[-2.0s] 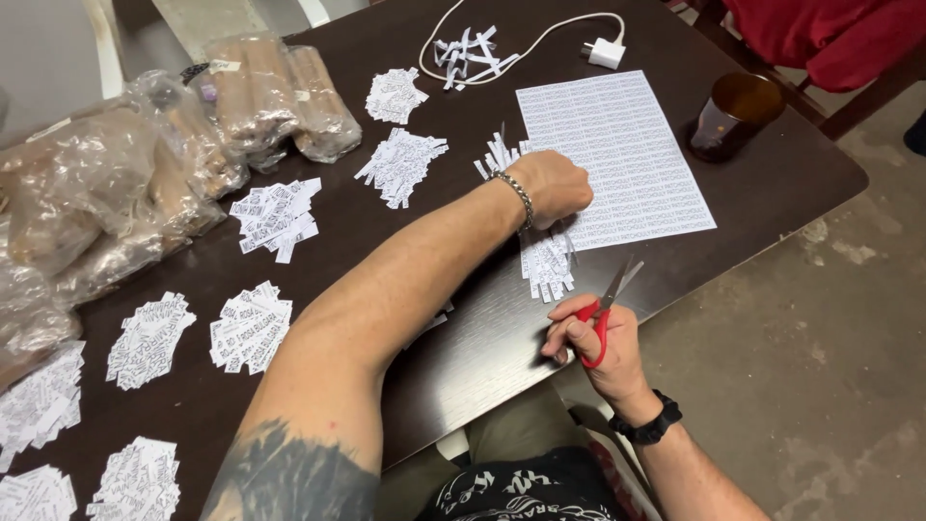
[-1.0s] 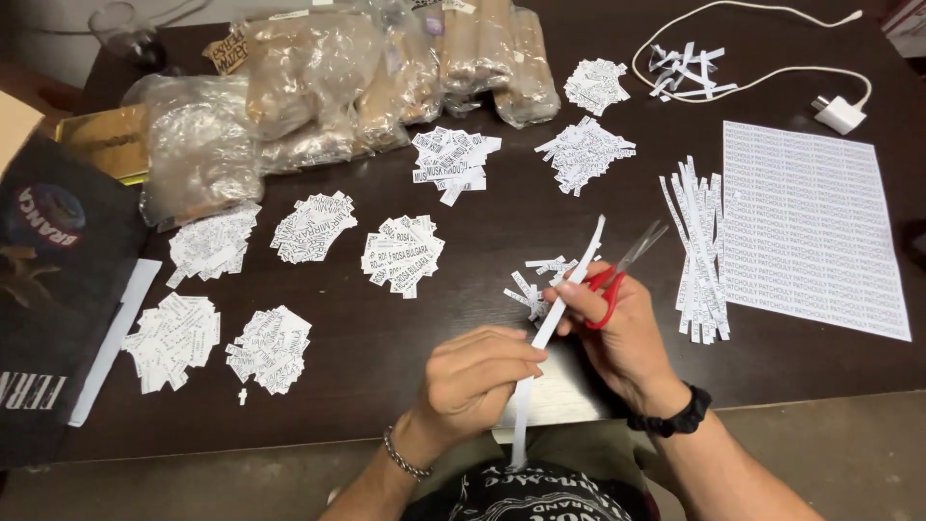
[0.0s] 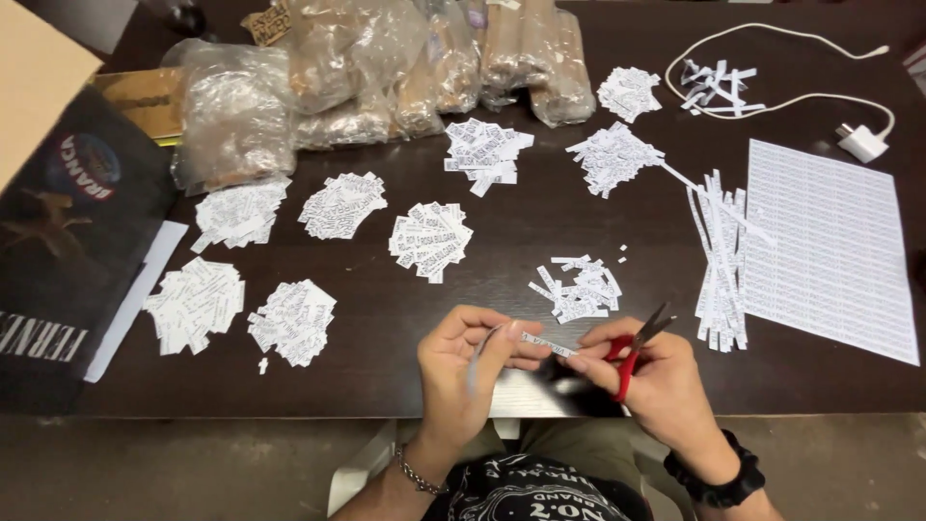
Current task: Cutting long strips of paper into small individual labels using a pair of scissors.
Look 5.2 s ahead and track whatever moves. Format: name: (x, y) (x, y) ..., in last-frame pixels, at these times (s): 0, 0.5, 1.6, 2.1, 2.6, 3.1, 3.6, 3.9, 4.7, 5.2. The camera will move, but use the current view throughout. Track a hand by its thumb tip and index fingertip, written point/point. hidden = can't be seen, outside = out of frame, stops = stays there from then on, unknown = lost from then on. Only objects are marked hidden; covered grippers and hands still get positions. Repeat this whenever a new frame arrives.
red-handled scissors: (635, 344) (632, 314) (651, 302) (691, 300) (678, 315) (671, 317) (824, 270) (678, 365) (614, 351) (573, 374)
long printed paper strip: (514, 336) (476, 335) (486, 312) (484, 300) (531, 316) (511, 312) (483, 308) (495, 300) (478, 316) (511, 324)
long printed paper strip: (514, 336) (476, 332) (486, 310) (498, 292) (575, 322) (525, 311) (690, 239) (701, 241) stops
left hand: (517, 326)/(511, 331) (530, 334)/(536, 345) (523, 306)/(531, 316) (495, 298)/(509, 314) (542, 318)/(557, 318) (527, 309)/(527, 318) (520, 303)/(523, 310) (532, 297)/(540, 306) (512, 312)/(518, 321) (539, 319)/(543, 334)
right hand: (572, 364)/(584, 354) (569, 336)/(575, 324) (580, 315)/(590, 304) (619, 301)/(609, 301) (607, 325)/(613, 309) (596, 319)/(602, 315) (767, 263)/(782, 257) (633, 384)/(640, 390) (572, 368)/(568, 369) (535, 409)/(535, 394)

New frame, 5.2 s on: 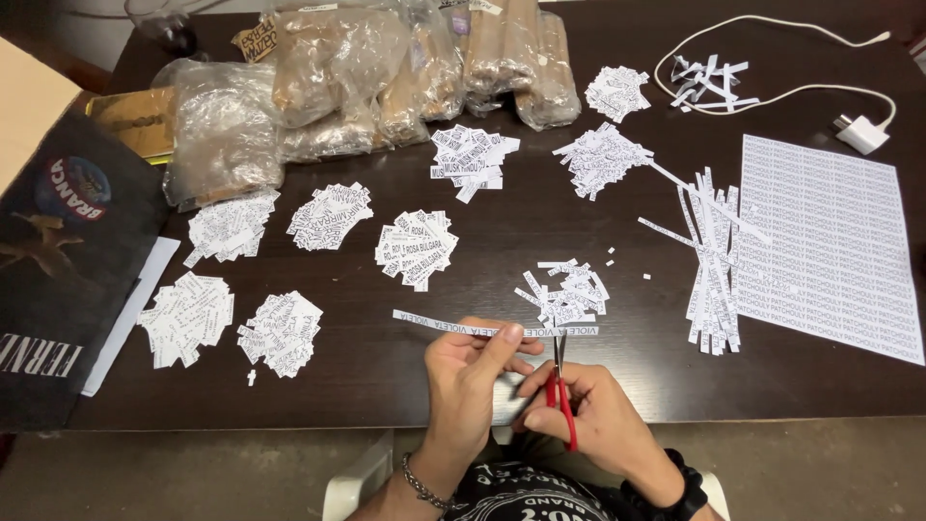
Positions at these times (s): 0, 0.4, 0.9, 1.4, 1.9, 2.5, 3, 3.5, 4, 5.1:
red-handled scissors: (558, 381) (590, 357) (641, 321) (551, 366) (616, 320) (545, 367) (551, 353) (630, 314) (539, 365) (785, 412)
long printed paper strip: (492, 331) (478, 332) (493, 332) (489, 324) (493, 332) (493, 316) (491, 323) (523, 322) (523, 319) hidden
left hand: (519, 326)/(525, 341) (521, 330)/(528, 339) (507, 334)/(515, 331) (518, 322)/(532, 334) (532, 334)/(540, 323) (515, 312)/(521, 322) (519, 318)/(525, 327) (513, 326)/(524, 318) (529, 321)/(509, 360) (651, 234)/(656, 239)
right hand: (519, 417)/(521, 401) (543, 380)/(525, 379) (579, 325)/(589, 310) (514, 393)/(512, 380) (554, 330)/(564, 312) (509, 396)/(508, 379) (513, 372)/(515, 379) (567, 322)/(578, 310) (505, 389)/(509, 388) (776, 413)/(708, 412)

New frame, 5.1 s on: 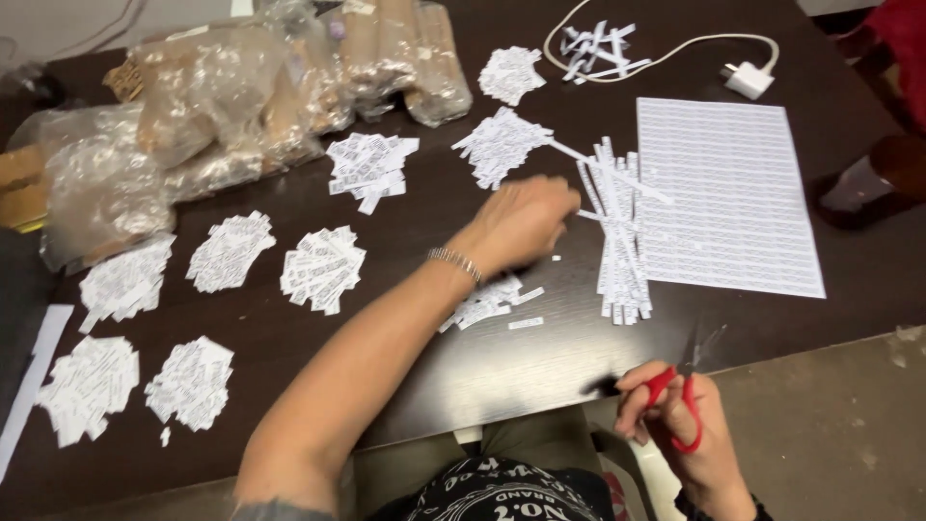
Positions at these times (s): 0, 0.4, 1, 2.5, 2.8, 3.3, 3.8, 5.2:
red-handled scissors: (683, 381) (711, 400) (697, 333) (438, 380) (436, 375) (503, 318) stops
long printed paper strip: (608, 169) (633, 175) (563, 125) (317, 343) (356, 348) (353, 355) (363, 360) (375, 362)
left hand: (550, 221)/(554, 225) (585, 151)/(596, 160) (564, 143)/(574, 146) (368, 328)/(394, 325) (395, 338)/(418, 345) (405, 348)/(414, 328) (401, 350)/(413, 338) (400, 355)/(415, 344)
right hand: (671, 385)/(619, 391) (701, 415)/(645, 406) (663, 331)/(633, 307) (405, 432)/(414, 407) (403, 415)/(414, 408) (438, 334)/(450, 315) (439, 342)/(453, 312) (441, 341)/(448, 344)

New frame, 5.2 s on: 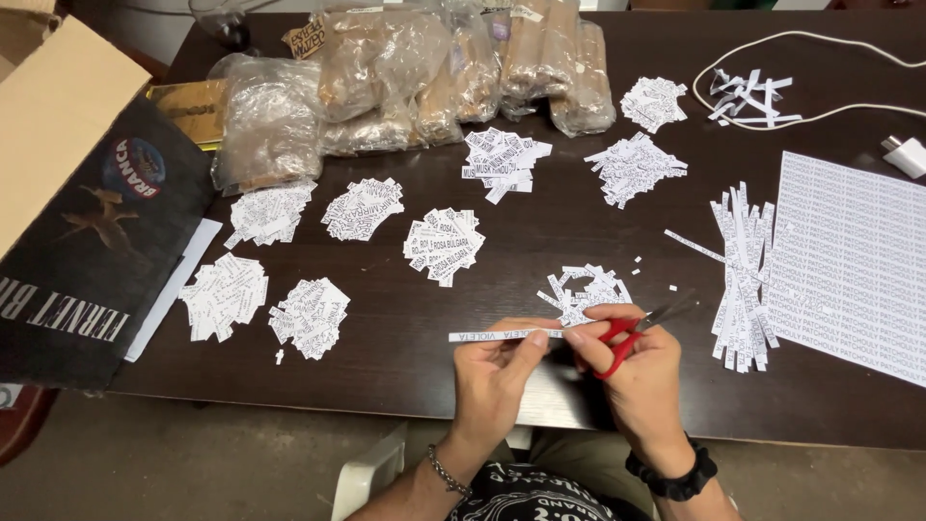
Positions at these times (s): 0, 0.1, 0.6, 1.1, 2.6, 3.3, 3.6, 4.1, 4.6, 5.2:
red-handled scissors: (638, 327) (649, 324) (554, 368) (558, 365) (558, 401) (745, 399) (765, 401) (791, 401) (819, 372) (827, 383)
long printed paper strip: (509, 334) (519, 327) (527, 320) (521, 324) (551, 357) hidden hidden hidden hidden hidden
long printed paper strip: (718, 258) (718, 258) (718, 258) (718, 258) (718, 258) (718, 258) (718, 258) (720, 262) (706, 303) (709, 296)
left hand: (543, 333)/(556, 327) (524, 324)/(538, 320) (537, 323)/(546, 327) (538, 322)/(551, 333) (536, 361)/(547, 372) (614, 353)/(572, 357) (654, 247)/(664, 258) (646, 230)/(653, 236) (650, 236)/(668, 244) (654, 238)/(660, 251)
right hand: (570, 333)/(575, 337) (581, 329)/(595, 314) (516, 391)/(515, 379) (522, 384)/(519, 388) (520, 429)/(519, 412) (739, 421)/(676, 416) (765, 423)/(689, 411) (778, 411)/(711, 406) (775, 379)/(735, 369) (739, 357)/(769, 341)

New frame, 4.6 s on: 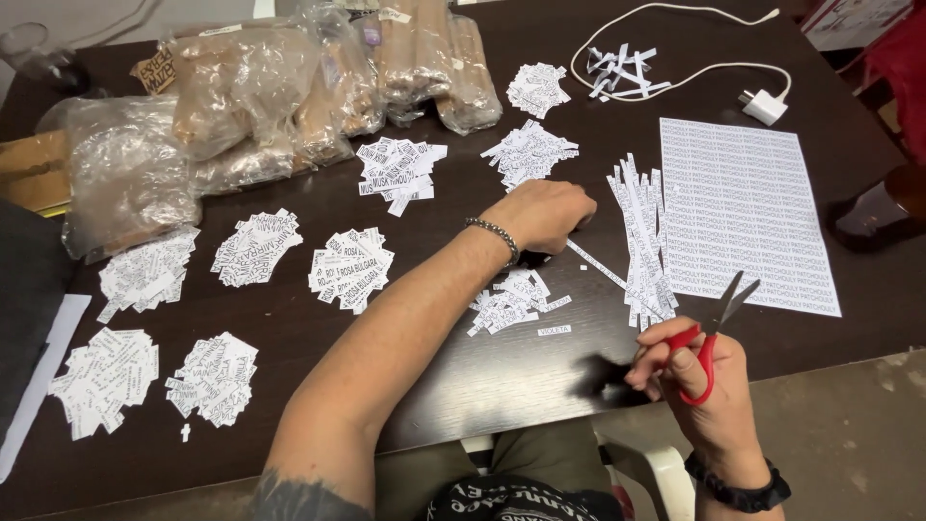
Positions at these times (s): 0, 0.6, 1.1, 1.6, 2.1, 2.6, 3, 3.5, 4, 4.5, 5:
red-handled scissors: (710, 333) (717, 343) (590, 339) (585, 328) (580, 322) (495, 367) (490, 365) (553, 316) (488, 368) (490, 356) (556, 312)
long printed paper strip: (615, 279) (610, 276) (495, 343) (447, 356) (370, 354) (405, 346) (388, 345) (413, 352) (411, 324) (406, 335) (447, 337)
left hand: (552, 226)/(569, 230) (551, 229)/(559, 241) (461, 337)/(472, 327) (485, 446)/(467, 347) (439, 333)/(447, 340) (453, 335)/(462, 341) (452, 329)/(462, 333) (465, 340)/(470, 347) (443, 315)/(453, 317) (454, 320)/(463, 326) (460, 334)/(468, 328)
right hand: (674, 349)/(643, 343) (641, 334)/(664, 312) (526, 357)/(542, 352) (520, 351)/(530, 344) (532, 339)/(529, 331) (461, 405)/(462, 389) (455, 390)/(463, 398) (494, 331)/(508, 313) (455, 406)/(454, 387) (456, 382)/(462, 395) (499, 327)/(509, 305)

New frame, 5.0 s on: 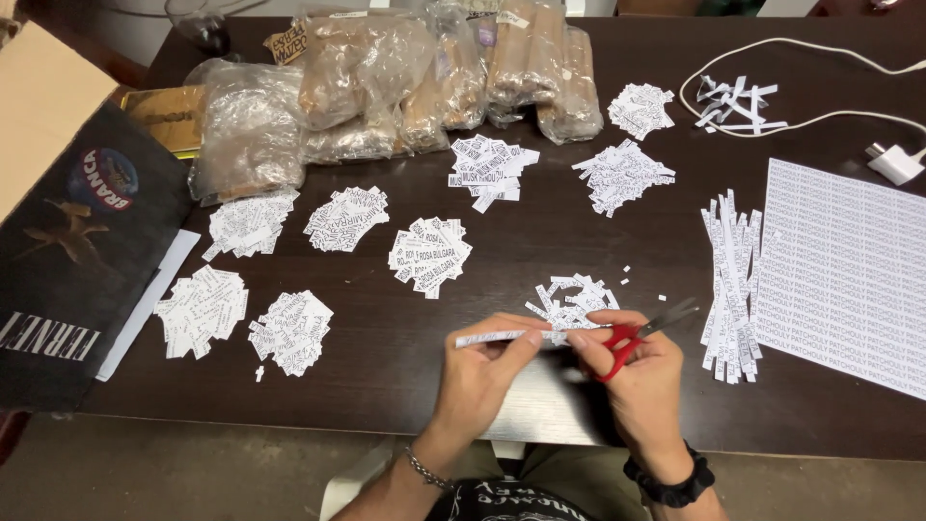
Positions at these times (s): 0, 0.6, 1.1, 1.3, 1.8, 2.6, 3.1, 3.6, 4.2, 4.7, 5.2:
red-handled scissors: (638, 334) (550, 378) (628, 341) (627, 339) (643, 342) (713, 352) (651, 374) (642, 364) (561, 388) (558, 385) (718, 379)
long printed paper strip: (521, 336) (508, 331) (512, 335) (516, 341) (535, 318) (522, 340) (513, 355) (570, 365) (556, 344) (550, 344) hidden
left hand: (539, 335)/(548, 331) (541, 328)/(543, 336) (546, 335)/(554, 332) (552, 340)/(558, 341) (513, 323)/(525, 329) (568, 488)/(572, 410) (528, 367)/(524, 344) (549, 369)/(547, 366) (554, 346)/(557, 353) (553, 347)/(555, 356) (547, 273)/(521, 250)
right hand: (575, 337)/(588, 318) (512, 399)/(518, 403) (564, 342)/(562, 345) (563, 339)/(562, 336) (575, 347)/(583, 344) (647, 340)/(656, 334) (593, 383)/(583, 368) (576, 371)/(590, 354) (524, 420)/(528, 405) (521, 413)/(522, 399) (691, 393)/(653, 392)

